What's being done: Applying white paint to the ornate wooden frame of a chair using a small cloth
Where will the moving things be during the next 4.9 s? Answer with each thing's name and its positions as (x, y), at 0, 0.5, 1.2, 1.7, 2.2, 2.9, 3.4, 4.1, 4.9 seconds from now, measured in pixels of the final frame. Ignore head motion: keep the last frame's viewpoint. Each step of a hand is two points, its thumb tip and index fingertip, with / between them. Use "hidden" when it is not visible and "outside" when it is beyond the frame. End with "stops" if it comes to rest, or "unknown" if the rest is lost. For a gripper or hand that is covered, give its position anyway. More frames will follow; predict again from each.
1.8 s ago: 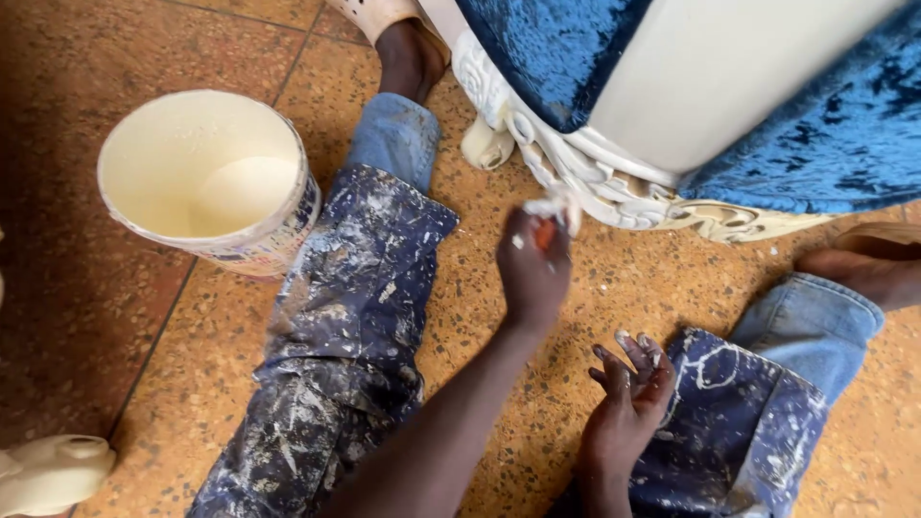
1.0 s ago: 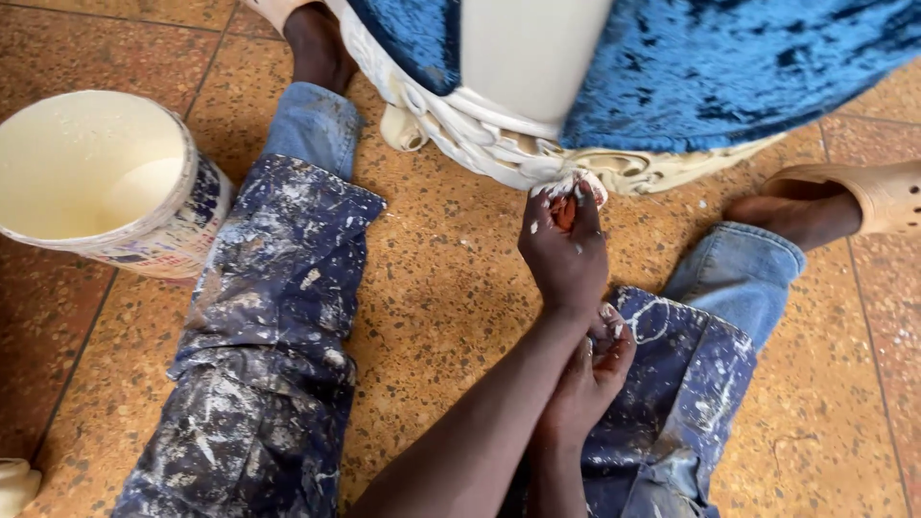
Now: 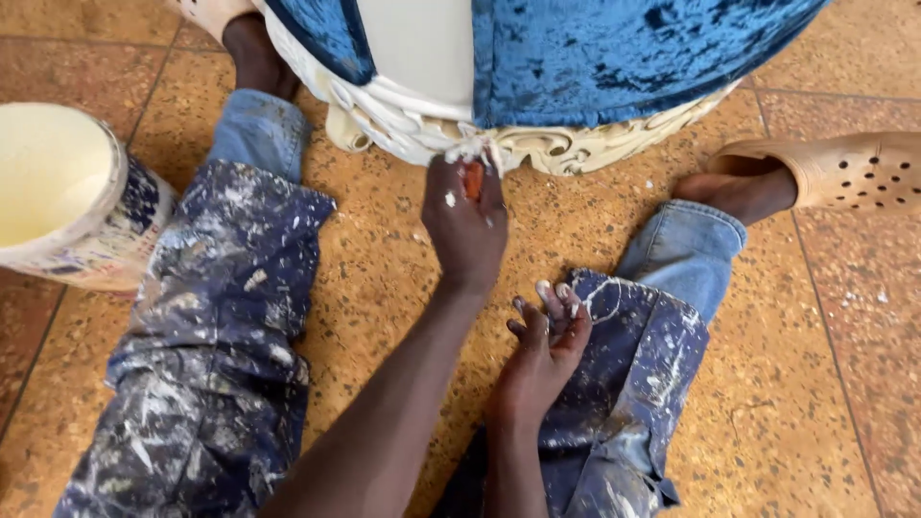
small orange cloth soaked in white paint: (473, 168) (492, 162) (475, 168) (560, 162) (473, 167) (538, 182) (506, 169) (528, 189) (558, 188)
left hand: (491, 172)/(481, 157) (504, 155)/(496, 148) (497, 169)/(482, 158) (578, 163)/(560, 147) (493, 154)/(480, 159) (555, 190)/(543, 165) (520, 154)/(515, 154) (543, 181)/(536, 168) (564, 173)/(562, 182)
right hand: (537, 311)/(568, 292) (536, 315)/(563, 294) (535, 313)/(564, 292) (552, 319)/(571, 303) (545, 315)/(567, 301) (553, 316)/(573, 305) (540, 309)/(567, 298) (596, 238)/(630, 218) (597, 275)/(627, 262)

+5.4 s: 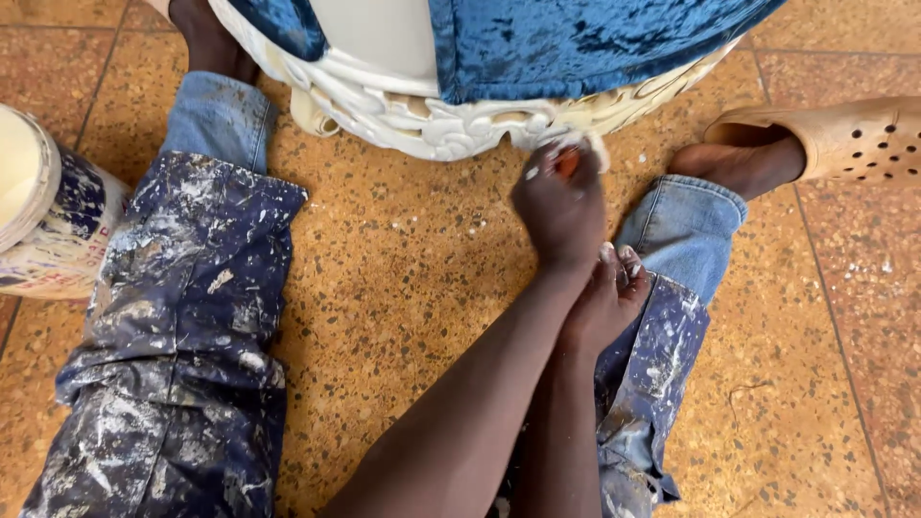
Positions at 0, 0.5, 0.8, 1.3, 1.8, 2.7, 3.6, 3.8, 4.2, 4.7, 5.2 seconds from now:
small orange cloth soaked in white paint: (571, 155) (521, 176) (553, 144) (552, 147) (434, 133) (384, 153) (291, 79) (314, 111) (337, 109) (364, 91) (373, 126)
left hand: (582, 143)/(581, 154) (536, 169)/(528, 165) (563, 165)/(548, 135) (549, 168)/(535, 140) (447, 145)/(432, 122) (400, 153)/(389, 129) (314, 90)/(298, 79) (331, 114)/(315, 99) (354, 127)/(322, 80) (370, 141)/(369, 96) (380, 164)/(364, 123)
right hand: (610, 245)/(626, 252) (607, 246)/(626, 252) (597, 244)/(619, 250) (588, 260)/(617, 250) (499, 262)/(528, 238) (425, 243)/(451, 211) (414, 231)/(444, 202) (399, 217)/(435, 189) (386, 225)/(418, 193) (377, 234)/(413, 198) (384, 242)/(420, 213)

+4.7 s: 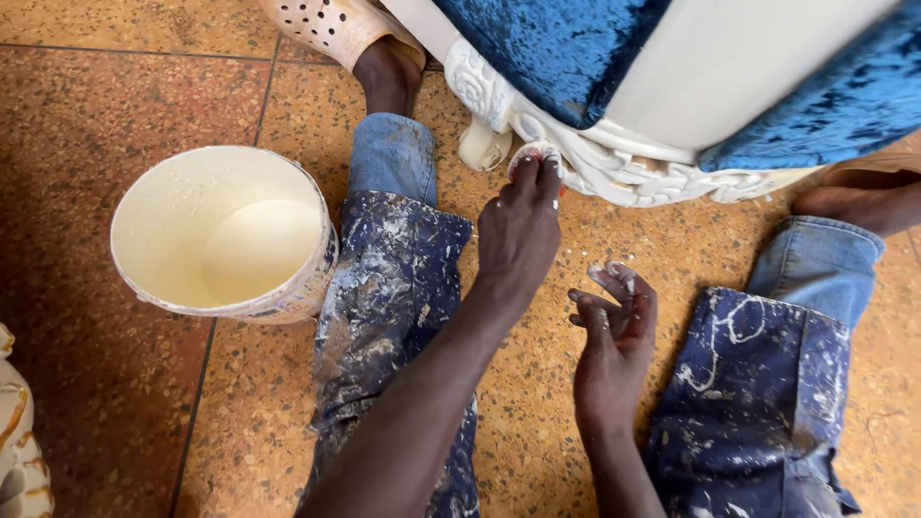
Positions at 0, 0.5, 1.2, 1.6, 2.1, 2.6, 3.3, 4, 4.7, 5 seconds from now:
small orange cloth soaked in white paint: (537, 158) (554, 194) (539, 193) (631, 241) (600, 226) (622, 239) (633, 219) (624, 198) (518, 187) (478, 142)
left hand: (537, 204)/(543, 164) (555, 228)/(550, 193) (527, 188)/(531, 193) (621, 229)/(636, 236) (616, 233)/(608, 216) (629, 237)/(620, 223) (628, 231)/(625, 202) (639, 200)/(623, 197) (528, 187)/(521, 175) (494, 135)/(490, 127)
right hand: (587, 305)/(617, 269) (595, 313)/(620, 282) (604, 306)/(630, 276) (608, 324)/(644, 286) (641, 331)/(677, 299) (677, 338)/(710, 311) (689, 348)/(719, 319) (659, 346)/(689, 325) (619, 319)/(644, 288) (572, 299)/(595, 271)

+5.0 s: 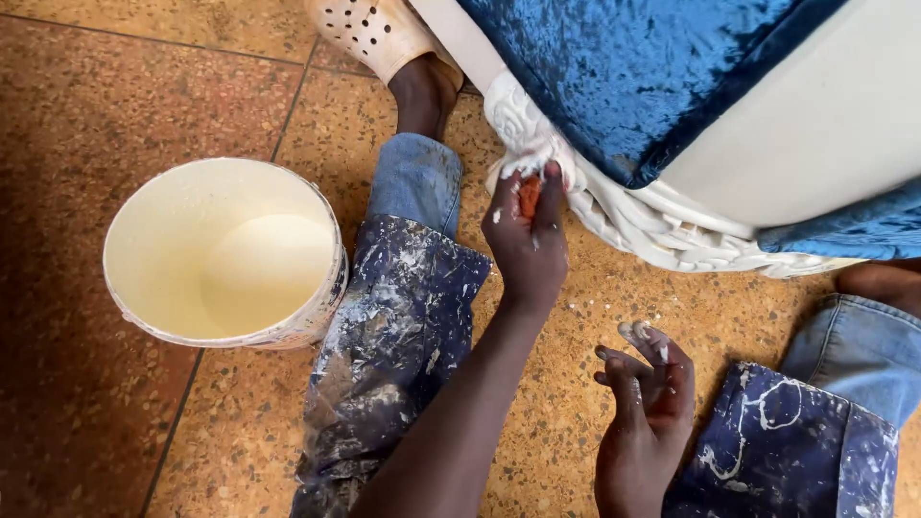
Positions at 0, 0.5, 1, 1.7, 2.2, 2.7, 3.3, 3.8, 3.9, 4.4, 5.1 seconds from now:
small orange cloth soaked in white paint: (534, 181) (520, 161) (517, 182) (550, 166) (509, 113) (555, 158) (567, 195) (547, 204) (530, 193) (547, 210) (190, 289)
left hand: (554, 176)/(549, 166) (536, 152)/(539, 161) (535, 181)/(527, 175) (550, 186)/(538, 143) (513, 135)/(501, 105) (554, 176)/(549, 138) (571, 207)/(564, 169) (565, 220)/(559, 198) (548, 199)/(538, 182) (573, 225)/(565, 207) (230, 302)/(186, 253)
right hand: (619, 364)/(646, 335) (608, 369)/(638, 335) (610, 372)/(640, 335) (612, 376)/(641, 342) (635, 392)/(668, 357) (626, 382)/(656, 349) (648, 407)/(686, 371) (649, 393)/(687, 362) (647, 393)/(685, 361) (629, 393)/(664, 356) (362, 364)/(385, 317)

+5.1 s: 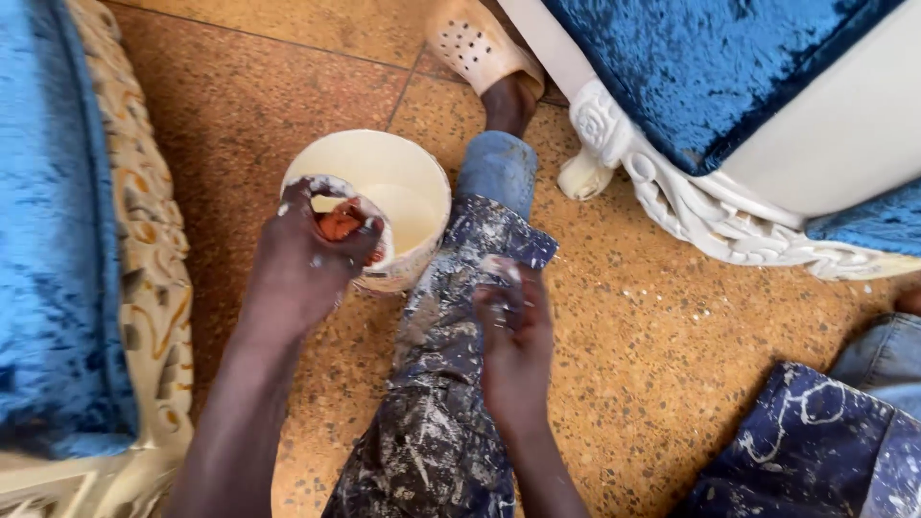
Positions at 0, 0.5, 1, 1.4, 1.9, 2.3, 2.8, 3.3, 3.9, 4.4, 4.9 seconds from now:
small orange cloth soaked in white paint: (345, 223) (396, 203) (400, 197) (391, 247) (525, 252) (647, 264) (841, 136) outside outside (766, 197) outside
left hand: (375, 236)/(343, 195) (394, 207)/(382, 200) (396, 200)/(386, 192) (403, 215)/(393, 229) (510, 236)/(520, 221) (643, 255)/(639, 255) (867, 153)/(846, 142) (908, 47)/outside outside (754, 231)/(774, 204) outside
right hand: (475, 300)/(496, 262) (406, 299)/(453, 249) (413, 306)/(452, 251) (415, 307)/(454, 255) (572, 334)/(599, 298) (737, 369)/(769, 339) (775, 382)/(801, 360) (811, 404)/(835, 379) (812, 401)/(832, 376) (795, 400)/(813, 374) (784, 401)/(802, 375)

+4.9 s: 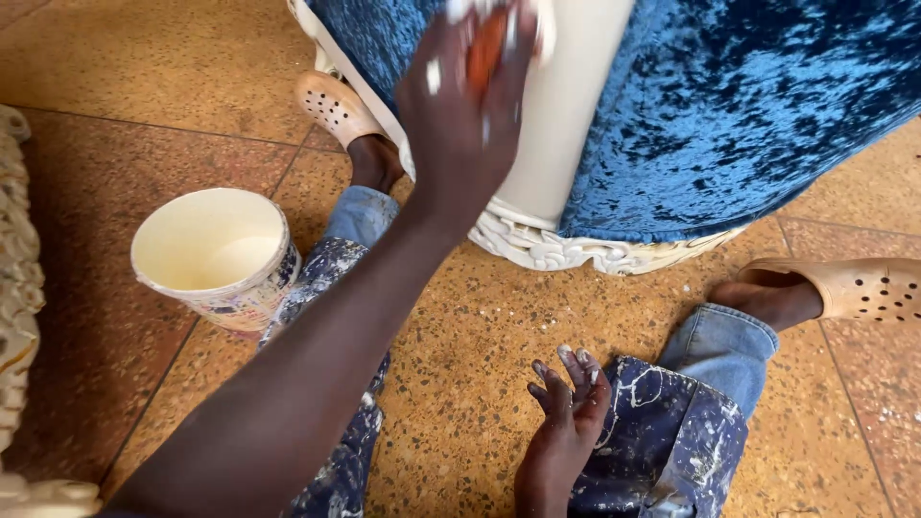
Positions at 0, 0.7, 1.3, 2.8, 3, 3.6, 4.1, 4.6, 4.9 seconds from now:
small orange cloth soaked in white paint: (499, 35) (526, 17) (515, 222) (491, 264) (446, 306) (217, 282) (265, 245) (214, 299) (334, 278)
left hand: (527, 46)/(515, 30) (517, 11)/(520, 24) (530, 225)/(517, 214) (494, 257)/(491, 269) (447, 307)/(447, 306) (231, 283)/(206, 232) (256, 249)/(255, 249) (201, 262)/(217, 278) (312, 260)/(316, 274)
right hand: (555, 380)/(581, 357) (541, 379)/(568, 360) (544, 381)/(572, 359) (542, 383)/(568, 359) (537, 389)/(562, 367) (380, 350)/(401, 321) (249, 326)/(295, 287) (322, 344)/(347, 329) (425, 373)/(456, 358)

